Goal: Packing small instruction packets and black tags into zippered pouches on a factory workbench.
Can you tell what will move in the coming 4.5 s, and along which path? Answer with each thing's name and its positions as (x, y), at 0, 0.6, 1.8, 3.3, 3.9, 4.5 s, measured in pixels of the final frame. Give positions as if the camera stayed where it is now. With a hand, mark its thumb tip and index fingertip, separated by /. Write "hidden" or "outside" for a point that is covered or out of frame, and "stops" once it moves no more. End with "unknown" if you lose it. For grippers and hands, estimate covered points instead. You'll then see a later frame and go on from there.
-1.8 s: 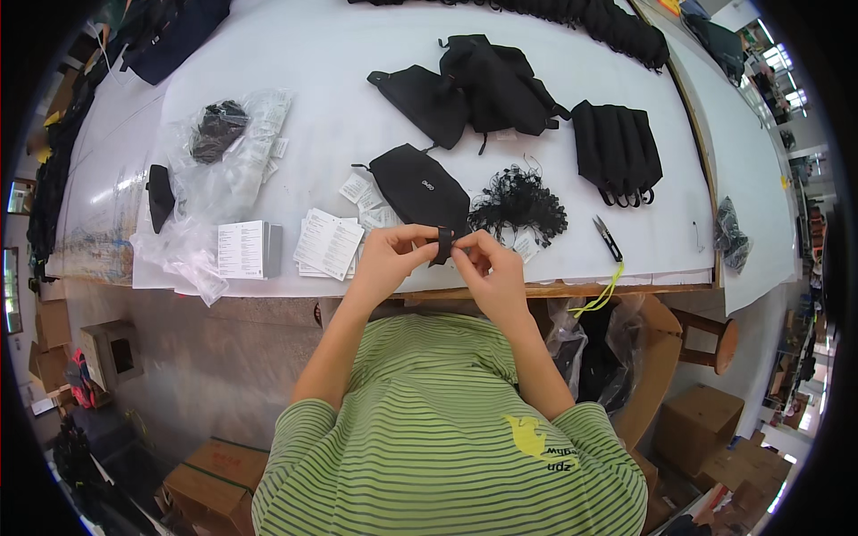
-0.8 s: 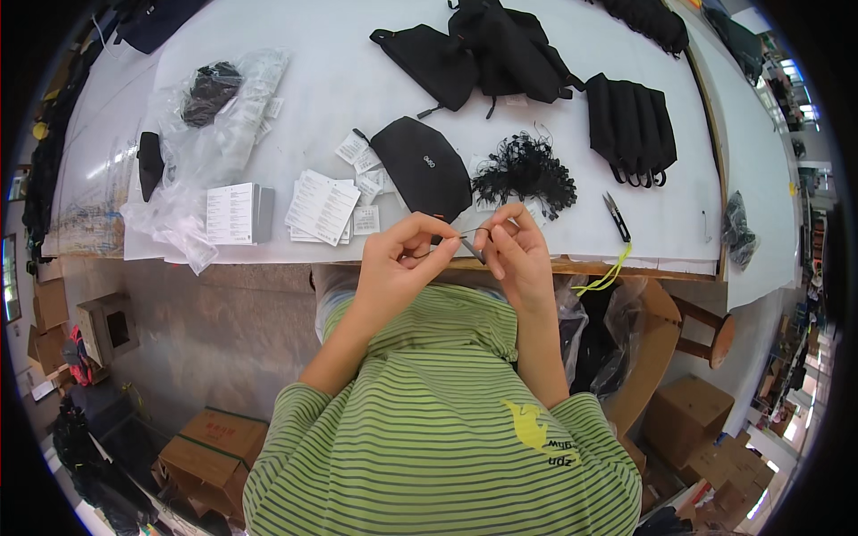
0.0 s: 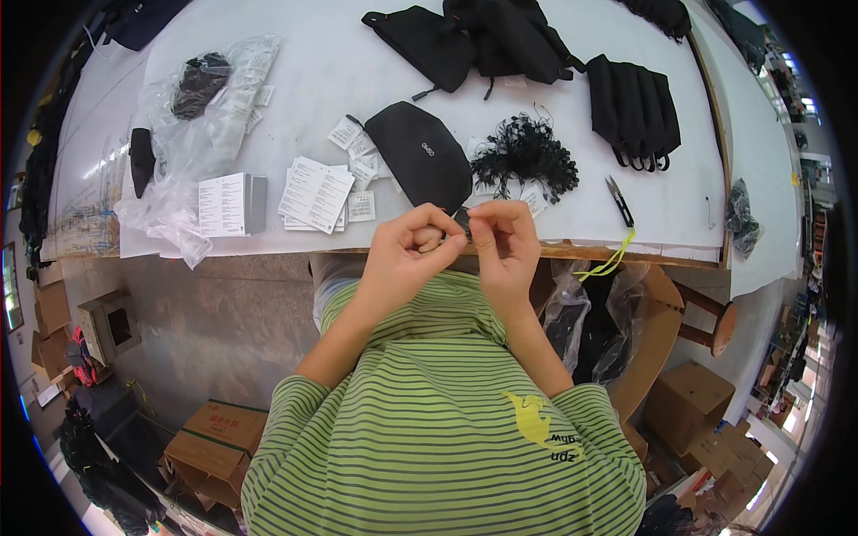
black zippered pouch: (421, 155) (421, 155) (434, 202) (412, 215) (414, 213) (424, 209)
black and white hang tag with string: (461, 220) (458, 224) (463, 283) hidden hidden (470, 269)
left hand: (460, 240)/(455, 239) (458, 244)/(451, 246) (415, 224)/(429, 205) (392, 232)/(402, 212) (394, 254)/(403, 238) (427, 253)/(428, 233)
right hand: (471, 218)/(475, 212) (469, 216)/(469, 210) (479, 205)/(484, 204) (451, 210)/(454, 212) (456, 189)/(462, 190) (472, 291)/(482, 250)

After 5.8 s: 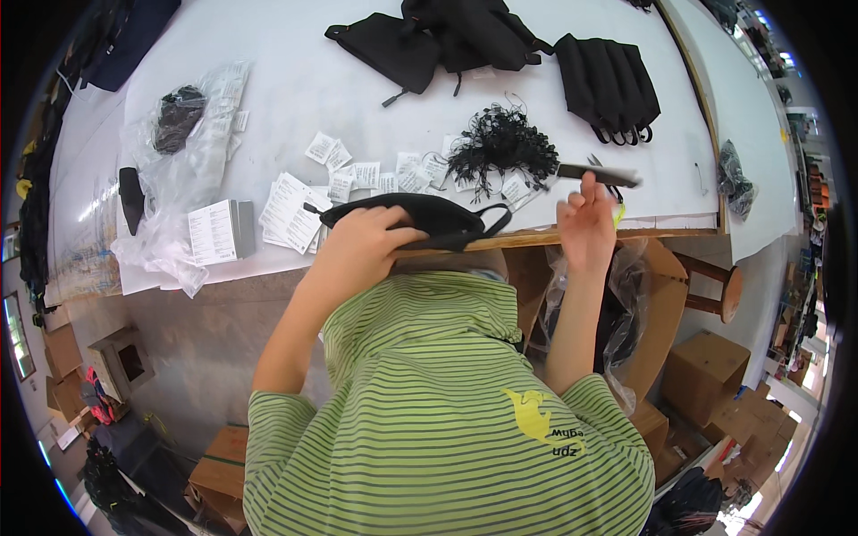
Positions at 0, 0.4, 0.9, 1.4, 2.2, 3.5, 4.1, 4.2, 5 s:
black zippered pouch: (416, 220) (435, 275) (433, 280) (436, 283) (422, 278) (436, 226) (414, 187) (395, 190) (414, 240)
black and white hang tag with string: (598, 176) (527, 170) (509, 174) (523, 217) hidden hidden hidden hidden hidden
left hand: (404, 245)/(420, 233) (427, 302)/(443, 293) (431, 313)/(440, 297) (419, 303)/(414, 288) (360, 271)/(343, 249) (419, 225)/(413, 205) (395, 202)/(324, 181) (392, 208)/(362, 181) (420, 231)/(418, 214)
right hand: (617, 192)/(593, 182) (530, 172)/(516, 183) (513, 178)/(506, 200) (529, 192)/(522, 201) (452, 301)/(462, 287) (458, 237)/(476, 227) (465, 219)/(478, 215) (455, 223)/(466, 227) (449, 168)/(451, 165)

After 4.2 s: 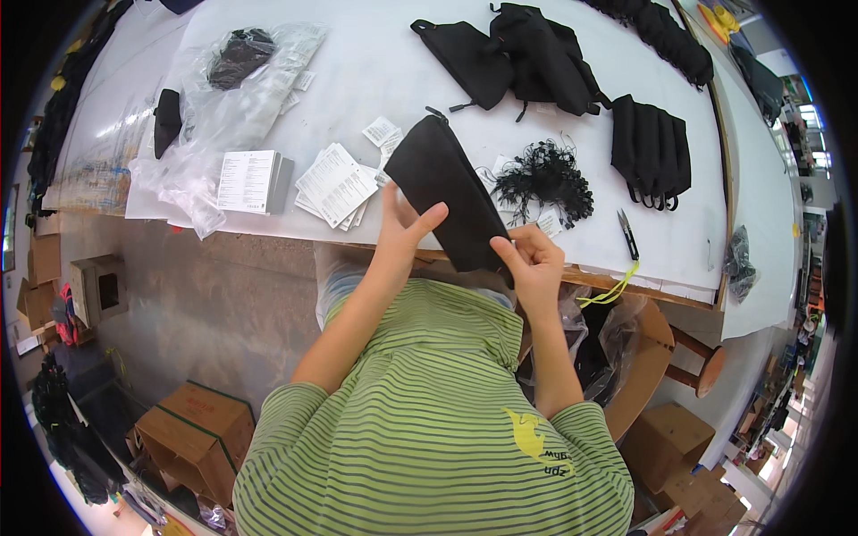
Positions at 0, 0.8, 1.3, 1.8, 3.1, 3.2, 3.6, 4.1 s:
black zippered pouch: (446, 192) (465, 250) (464, 264) (420, 240) (414, 209) (436, 209) (461, 209) (504, 215)
left hand: (442, 207)/(413, 175) (463, 236)/(461, 221) (463, 235)/(463, 226) (417, 201)/(429, 203) (385, 185)/(403, 179) (399, 192)/(419, 180) (432, 220)/(445, 210) (428, 219)/(420, 201)
right hand: (494, 238)/(502, 246) (503, 186)/(505, 184) (511, 195)/(516, 193) (447, 293)/(449, 286) (502, 251)/(506, 242) (464, 288)/(471, 264) (484, 239)/(498, 216) (526, 232)/(532, 215)

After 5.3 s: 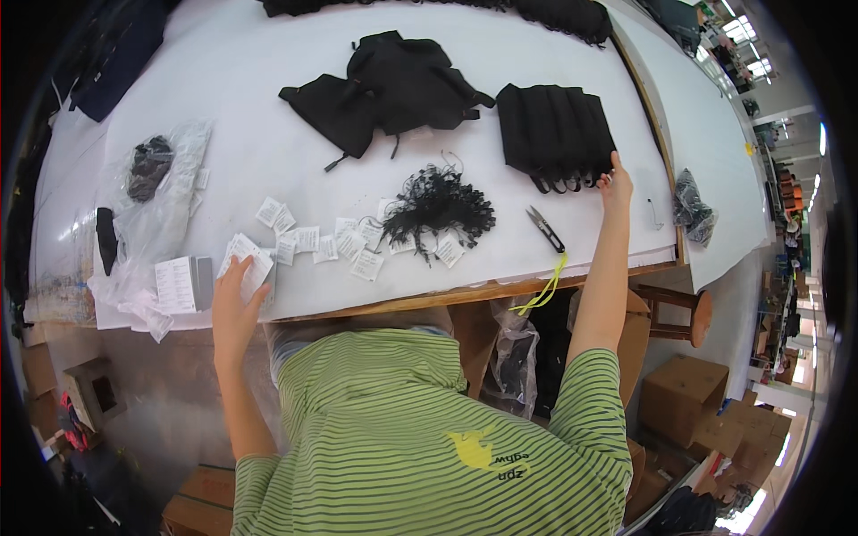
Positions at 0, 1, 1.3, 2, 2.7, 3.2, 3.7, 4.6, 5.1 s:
black zippered pouch: (406, 80) (406, 80) (406, 80) (406, 80) (406, 80) (406, 80) (406, 80) (309, 170) (312, 211)
black and white hang tag with string: (247, 261) (247, 256) (236, 260) (335, 285) (341, 300) (344, 300) (363, 321) (363, 251) (345, 283)
left hand: (264, 290)/(248, 259) (250, 264)/(239, 247) (246, 267)/(235, 248) (326, 293)/(324, 252) (346, 299)/(340, 262) (349, 299)/(345, 265) (365, 276)/(364, 277) (322, 220)/(331, 205) (331, 266)/(331, 257)
right hand: (613, 151)/(610, 161) (395, 215)/(400, 214) (433, 166)/(437, 161) (366, 281)/(368, 276) (357, 274)/(360, 268) (363, 272)/(364, 270) (373, 282)/(370, 289) (381, 245)/(379, 246) (349, 270)/(349, 263)

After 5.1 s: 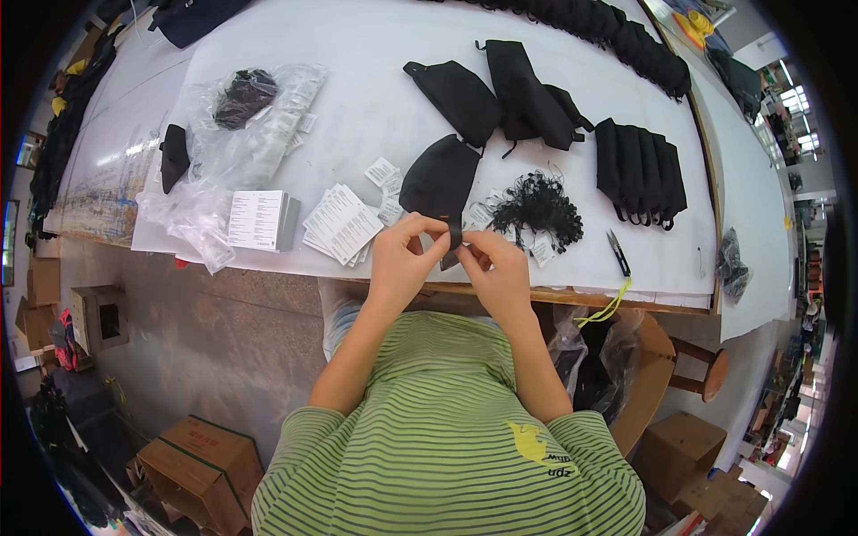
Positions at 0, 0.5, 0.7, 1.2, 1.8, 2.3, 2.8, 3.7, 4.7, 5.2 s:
black zippered pouch: (440, 181) (442, 183) (442, 183) (442, 183) (442, 183) (442, 183) (442, 183) (506, 194) (467, 222) (467, 239)
black and white hang tag with string: (452, 257) (471, 251) (475, 257) (482, 234) (481, 236) (479, 235) (472, 263) (583, 217) (504, 284) (486, 284)
left hand: (445, 238)/(446, 230) (448, 241)/(448, 238) (464, 255)/(461, 249) (464, 253)/(462, 248) unknown
right hand: (459, 246)/(460, 240) (494, 256)/(495, 245) (494, 243)/(491, 238) (491, 240)/(475, 241) (489, 241)/(476, 242) (485, 241)/(472, 244) (477, 244)/(473, 245) (611, 252)/(604, 254) (525, 273)/(549, 230) (481, 283)/(484, 270)

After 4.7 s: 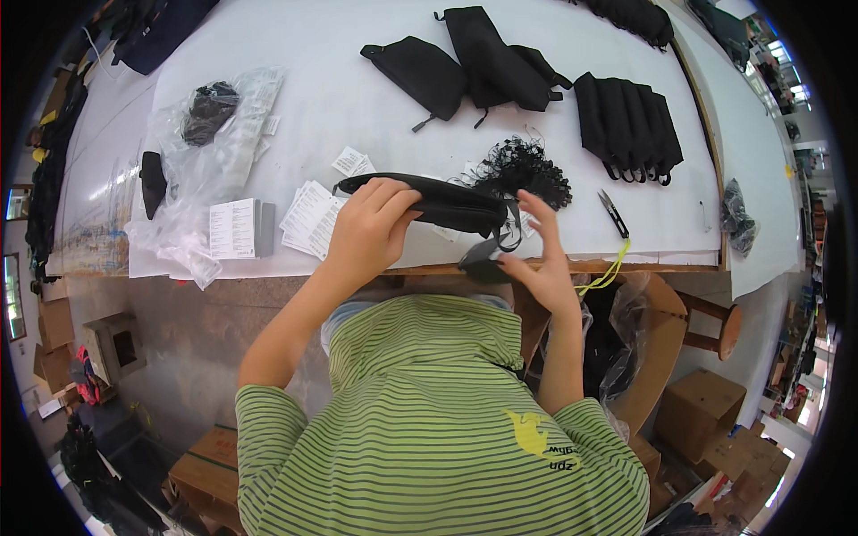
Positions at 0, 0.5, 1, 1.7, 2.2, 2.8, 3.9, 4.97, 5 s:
black zippered pouch: (436, 202) (442, 219) (436, 212) (468, 285) (469, 292) (460, 309) (457, 282) (376, 222) (375, 221)
black and white hang tag with string: (484, 263) (472, 262) (576, 259) (581, 218) (578, 195) hidden hidden hidden hidden
left hand: (412, 213)/(414, 198) (432, 251)/(431, 233) (432, 236)/(429, 225) (456, 304)/(440, 300) (458, 319)/(448, 304) (456, 325)/(453, 309) (391, 194)/(391, 180) (384, 240)/(374, 209) (384, 239)/(374, 209)
right hand: (507, 248)/(529, 199) (467, 262)/(469, 247) (561, 265)/(567, 253) (586, 210)/(572, 221) (585, 192)/(577, 213) (470, 304)/(479, 294) (497, 298)/(499, 280) (475, 234)/(477, 221) (477, 234)/(479, 223)

